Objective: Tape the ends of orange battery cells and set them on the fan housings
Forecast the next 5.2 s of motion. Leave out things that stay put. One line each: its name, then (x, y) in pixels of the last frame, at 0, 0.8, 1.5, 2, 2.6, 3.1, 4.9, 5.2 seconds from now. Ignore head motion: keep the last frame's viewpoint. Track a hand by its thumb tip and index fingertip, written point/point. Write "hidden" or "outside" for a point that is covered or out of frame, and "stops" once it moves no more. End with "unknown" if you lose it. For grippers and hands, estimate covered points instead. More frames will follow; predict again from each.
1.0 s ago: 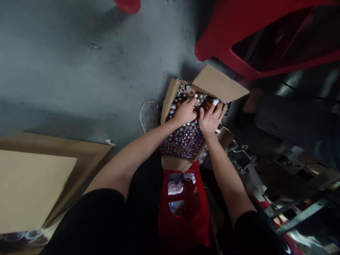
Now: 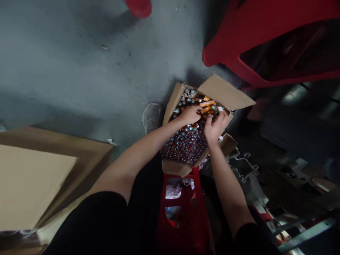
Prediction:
handful of orange battery cells: (208, 109) (207, 109) (209, 112) (210, 111) (241, 150) (233, 153) hidden hidden
handful of orange battery cells: hidden hidden hidden hidden hidden hidden (213, 133) (228, 148)
left hand: (198, 115)/(205, 112) (202, 117)/(208, 107) (210, 118)/(216, 110) (209, 119)/(212, 104) (241, 165)/(247, 146) (231, 155)/(235, 156) (219, 155)/(227, 149) (202, 139)/(210, 132)
right hand: (209, 114)/(216, 107) (206, 112)/(210, 107) (212, 109)/(212, 106) (212, 113)/(213, 106) (248, 158)/(247, 144) (237, 144)/(236, 141) (218, 130)/(210, 129) (228, 143)/(229, 145)

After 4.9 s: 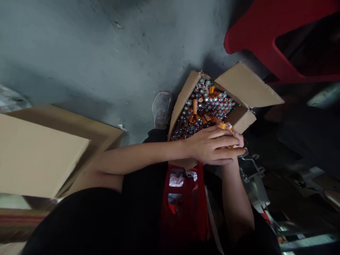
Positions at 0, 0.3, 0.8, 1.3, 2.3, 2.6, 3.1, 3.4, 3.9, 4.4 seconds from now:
handful of orange battery cells: (226, 132) (238, 148) hidden hidden hidden hidden hidden hidden hidden hidden
handful of orange battery cells: hidden hidden (211, 119) (214, 108) (214, 118) (214, 119) (214, 117) (247, 131) (233, 145) hidden
left hand: (230, 157)/(240, 151) (212, 136)/(221, 130) (208, 129)/(212, 120) (213, 116)/(212, 111) (209, 128)/(212, 115) (210, 127)/(212, 114) (208, 121)/(212, 110) (237, 133)/(245, 116) (227, 164)/(235, 153) (198, 127)/(204, 123)
right hand: (232, 130)/(222, 127) (239, 143)/(239, 146) (216, 117)/(213, 115) (220, 101)/(217, 104) (208, 127)/(215, 116) (211, 126)/(215, 117) (211, 122)/(214, 110) (235, 136)/(243, 118) (231, 147)/(235, 142) (208, 138)/(205, 131)

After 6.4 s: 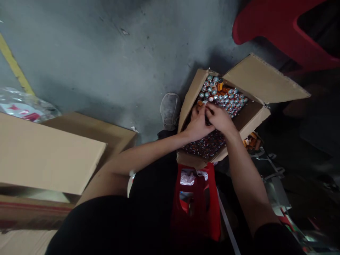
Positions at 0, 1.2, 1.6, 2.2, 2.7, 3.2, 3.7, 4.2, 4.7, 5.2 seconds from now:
handful of orange battery cells: (205, 110) hidden (204, 111) (208, 117) (271, 176) (246, 146) hidden hidden hidden hidden

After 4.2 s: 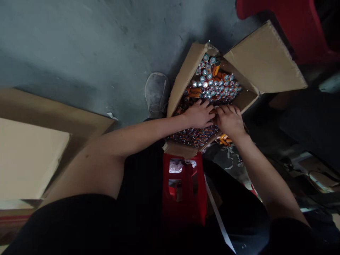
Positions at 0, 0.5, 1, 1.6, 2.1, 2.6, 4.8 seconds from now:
small cardboard tray for batteries: (226, 138) (226, 138) (226, 138) (226, 138) (226, 138) (226, 138) (237, 136)
handful of orange battery cells: hidden hidden hidden (211, 106) (218, 112) (235, 130) hidden
left hand: (212, 124)/(212, 118) (210, 117)/(205, 113) (207, 116)/(202, 112) (207, 123)/(202, 112) (204, 118)/(205, 112) (203, 117)/(202, 110) (204, 148)/(202, 149)
right hand: (217, 116)/(215, 110) (227, 103)/(226, 99) (190, 95)/(195, 84) (207, 108)/(211, 99) (216, 118)/(216, 107) (223, 134)/(230, 126) (238, 132)/(243, 126)

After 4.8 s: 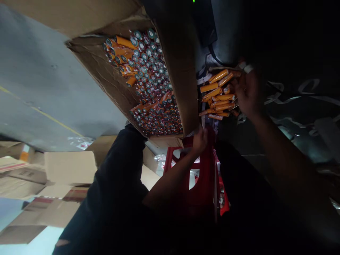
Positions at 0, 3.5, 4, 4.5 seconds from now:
small cardboard tray for batteries: (219, 94) (226, 94) stops
black power adapter with cable: (205, 21) (205, 21) (221, 27) (205, 22)
left hand: (206, 128)/(208, 131) (252, 78)/(255, 76) (253, 91)/(258, 83) (225, 100)/(228, 86)
right hand: (236, 84)/(245, 68) (262, 79)/(259, 71) (324, 78)/outside (244, 57)/(245, 50)

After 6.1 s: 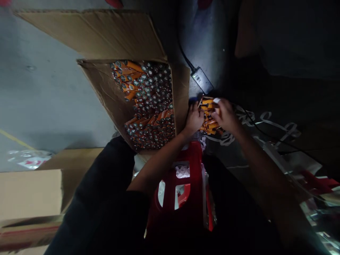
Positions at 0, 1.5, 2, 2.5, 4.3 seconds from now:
small cardboard tray for batteries: (210, 117) outside hidden outside outside
right hand: (215, 113)/(213, 101) outside unknown

